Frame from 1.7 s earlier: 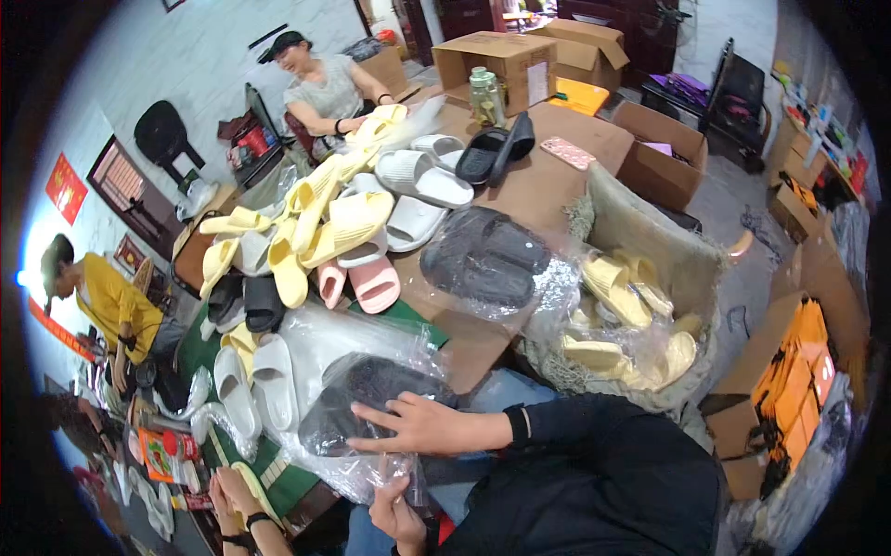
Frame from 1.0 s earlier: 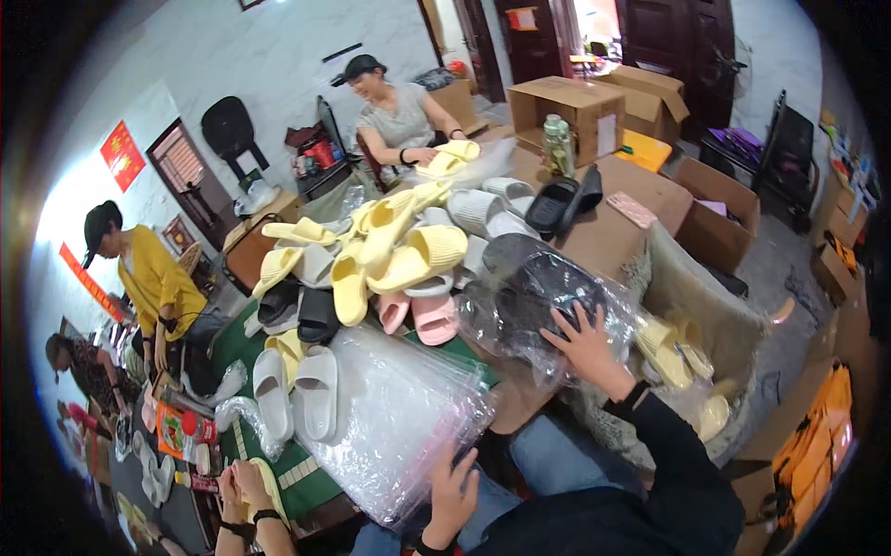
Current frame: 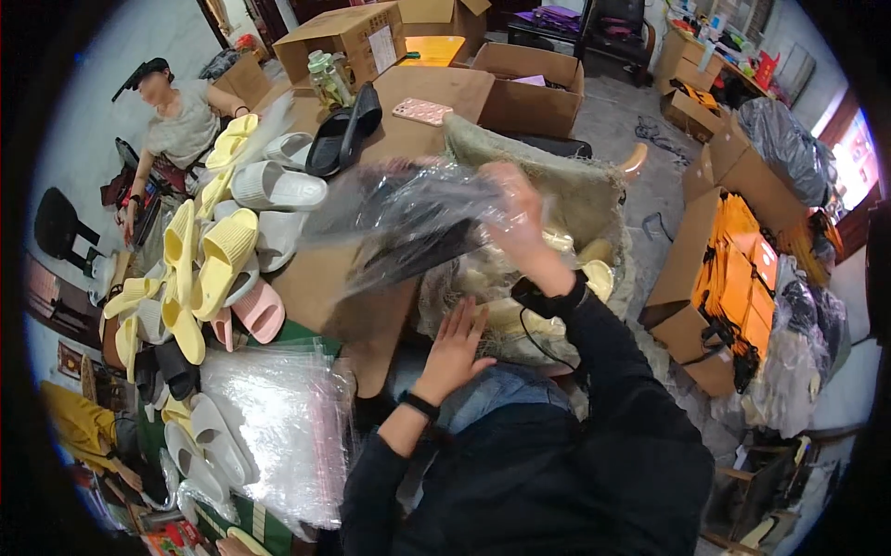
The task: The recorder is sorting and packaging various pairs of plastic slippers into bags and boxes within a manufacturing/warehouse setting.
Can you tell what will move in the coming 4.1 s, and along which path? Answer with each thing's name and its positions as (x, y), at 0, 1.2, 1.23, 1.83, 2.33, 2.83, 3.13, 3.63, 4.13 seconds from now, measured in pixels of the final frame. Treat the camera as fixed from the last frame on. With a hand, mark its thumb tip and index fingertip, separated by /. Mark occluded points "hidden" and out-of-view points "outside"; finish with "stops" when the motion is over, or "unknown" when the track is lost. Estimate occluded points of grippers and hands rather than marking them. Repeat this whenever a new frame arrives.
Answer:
bagged pair of black slippers: (418, 203) (514, 231) (514, 231) (517, 239) (517, 239) (517, 239) (517, 239) (508, 264) (514, 260)
bagged pair of black slippers: (418, 250) (492, 297) stops
green woven sack: (529, 236) (535, 249) (534, 251) (536, 255) (542, 249) (537, 249) (534, 254) (519, 268) (524, 264)
left hand: (489, 359)/(485, 313) (449, 356)/(451, 352) (445, 356)/(448, 350) (443, 354)/(447, 346) (468, 362)/(450, 352) (443, 360)/(450, 349) (441, 359)/(445, 355) (451, 378)/(462, 366) (460, 390)/(474, 377)
right hand: (486, 204)/(481, 171) (539, 284)/(529, 252) (546, 280)/(537, 248) (602, 287)/(608, 297) (673, 253)/(674, 259) (690, 254)/(684, 254) (673, 270)/(669, 274) (528, 300)/(518, 265) (613, 286)/(624, 281)

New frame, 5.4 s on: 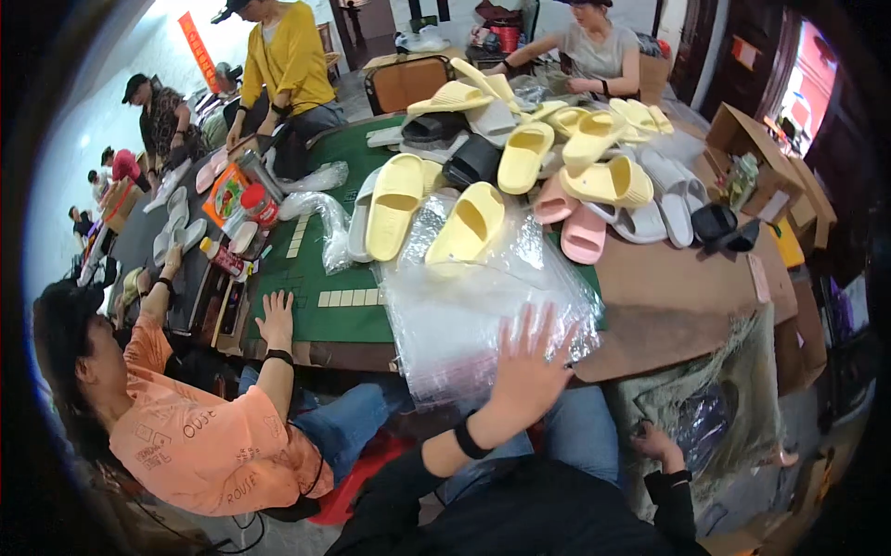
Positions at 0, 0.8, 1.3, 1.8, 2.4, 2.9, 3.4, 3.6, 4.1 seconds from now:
green woven sack: (699, 417) (716, 388) stops
pair of yellow slippers: (432, 215) (432, 215) (441, 224) (444, 197) (495, 270) (557, 242) (554, 281) (528, 299) (528, 302)
left hand: (568, 371)/(575, 326) (476, 354)/(478, 326) (474, 339)/(465, 312) (479, 339)/(466, 306) (476, 333)/(458, 302) (468, 314)/(454, 274) (470, 312)/(467, 280) (468, 310)/(447, 267) (439, 287)/(421, 266)
right hand: (631, 435)/(640, 425) (466, 281)/(459, 257) (484, 238)/(486, 226) (478, 190)/(477, 170) (530, 260)/(528, 226) (631, 251)/(620, 229) (582, 263)/(571, 249) (573, 276)/(561, 265) (553, 296)/(558, 287)

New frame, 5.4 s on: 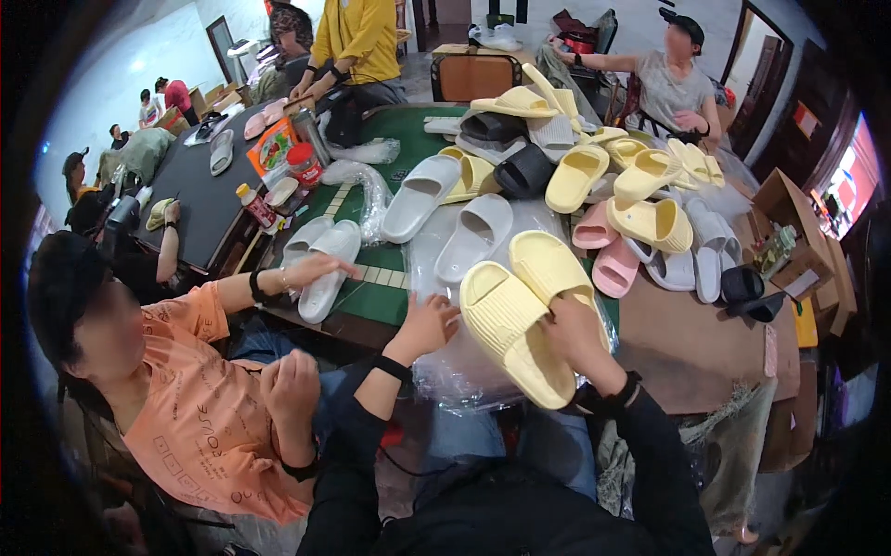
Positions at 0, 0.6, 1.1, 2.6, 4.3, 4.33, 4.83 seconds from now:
pair of yellow slippers: (532, 317) (526, 327) (532, 319) (521, 321) (525, 448) (525, 447) (529, 442)
pair of gray slippers: (447, 218) (453, 218) (444, 211) (424, 164) stops
clear plastic bag: hidden hidden hidden (484, 275) (509, 299) stops
left hand: (453, 325)/(459, 313) (465, 274)/(435, 259) (426, 240)/(426, 244) (466, 357)/(457, 331) (475, 350)/(475, 334) (475, 347)/(473, 333) (474, 360)/(479, 339)
right hand: (542, 318)/(551, 315) (528, 333)/(534, 320) (538, 325)/(542, 312) (523, 316)/(530, 312) (538, 453)/(523, 440) (537, 453)/(523, 439) (543, 449)/(527, 432)

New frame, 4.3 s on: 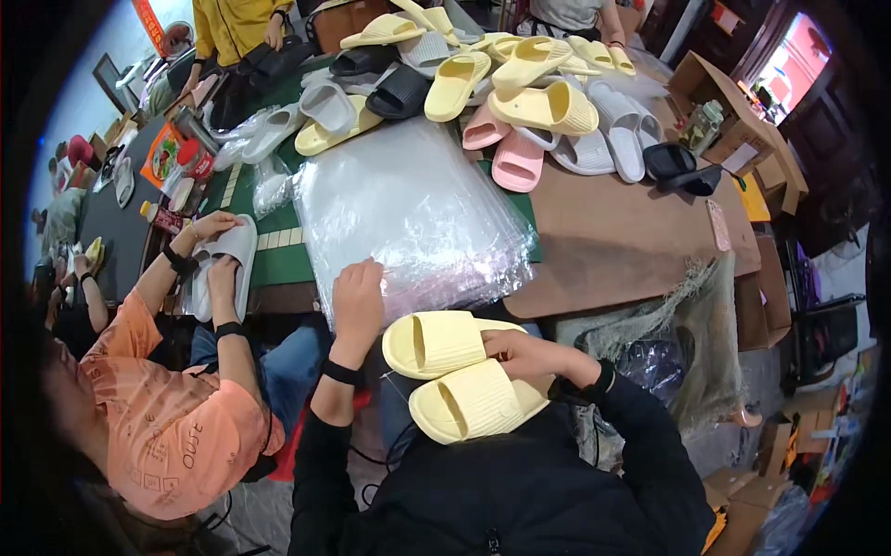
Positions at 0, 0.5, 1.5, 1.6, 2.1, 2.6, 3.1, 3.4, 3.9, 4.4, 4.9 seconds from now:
pair of yellow slippers: (462, 373) (464, 365) (487, 279) (486, 276) (459, 235) (399, 222) (400, 232) (445, 246) (637, 225) (645, 223) (635, 238)
clear plastic bag: (411, 222) (407, 219) (408, 227) (406, 227) (409, 231) (393, 221) (387, 231) (471, 224) (661, 214) (646, 250) (625, 273)
left hand: (384, 281)/(376, 267) (389, 295)/(388, 272) (434, 297)/(429, 259) (434, 298)/(430, 258) (476, 330)/(493, 286) (457, 312)/(459, 271) (463, 296)/(448, 244) (385, 262)/(370, 246) (414, 292)/(397, 265) (404, 303)/(388, 268) unknown
right hand: (477, 375)/(458, 364) (482, 370)/(460, 355) (497, 300)/(499, 292) (495, 294)/(499, 286) (460, 251)/(466, 242) (436, 276)/(424, 254) (471, 297)/(465, 279) (549, 237)/(527, 225) (751, 145)/(755, 137) (633, 277)/(634, 273) (510, 354)/(517, 342)

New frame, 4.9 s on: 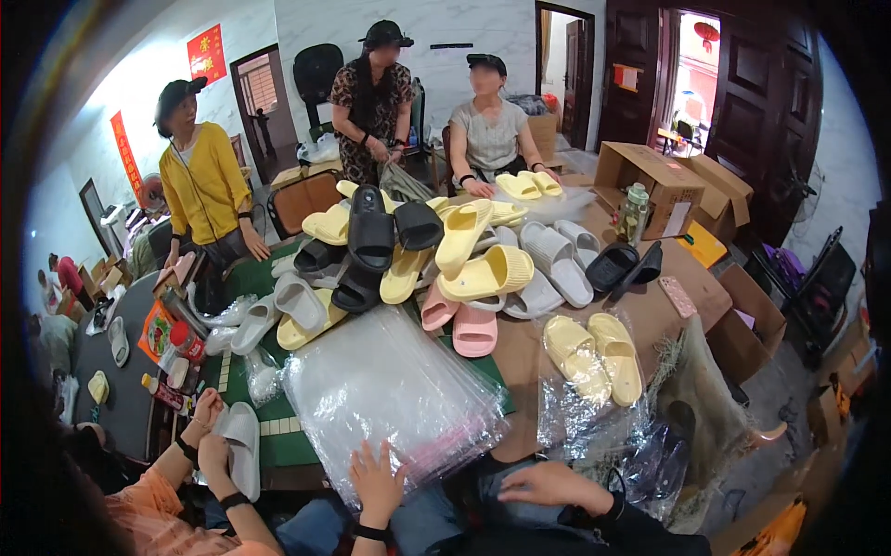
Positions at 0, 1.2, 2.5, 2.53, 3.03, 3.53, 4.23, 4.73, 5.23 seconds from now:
pair of yellow slippers: (593, 359) (608, 343) stops
pair of light gray slippers: (234, 449) (234, 449) (350, 370) (353, 368) (355, 390) (401, 404) (406, 406) (398, 403) (407, 404)
clear plastic bag: (593, 392) (617, 377) stops
right hand: (507, 492)/(513, 479) (572, 385)/(576, 363) (343, 373)/(345, 358) (348, 370)/(351, 355) (357, 380)/(352, 371) (395, 400)/(389, 394) (404, 398)/(399, 394) (407, 414)/(396, 400) (408, 425)/(419, 413)

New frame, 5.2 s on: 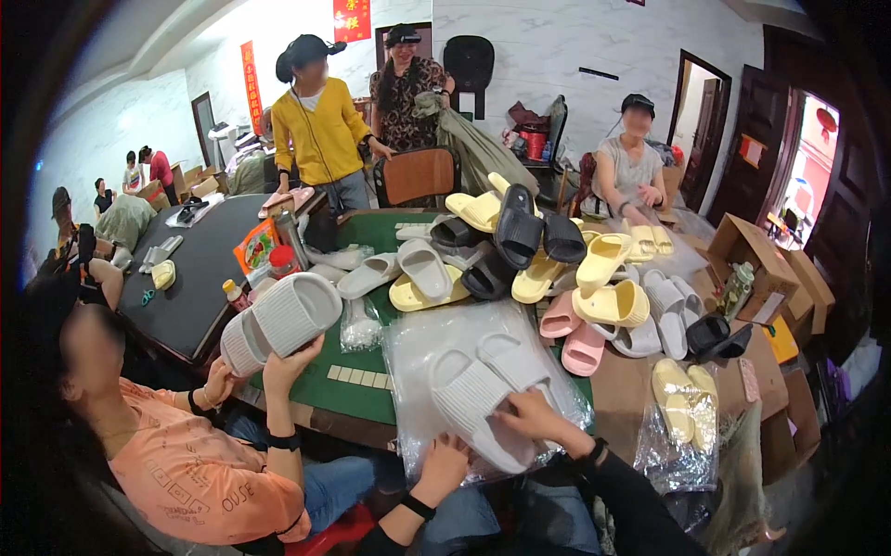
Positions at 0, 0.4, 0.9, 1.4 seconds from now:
pair of light gray slippers: (496, 399) (513, 489) (538, 459) (535, 437)
clear plastic bag: (473, 389) (483, 381) (496, 376) (493, 385)
left hand: (467, 461)/(464, 445) (469, 443)/(471, 425) (456, 415)/(458, 399) (483, 438)/(492, 416)
right hand: (495, 418)/(507, 411) (550, 507)/(528, 494) (531, 477)/(535, 466) (502, 452)/(506, 440)

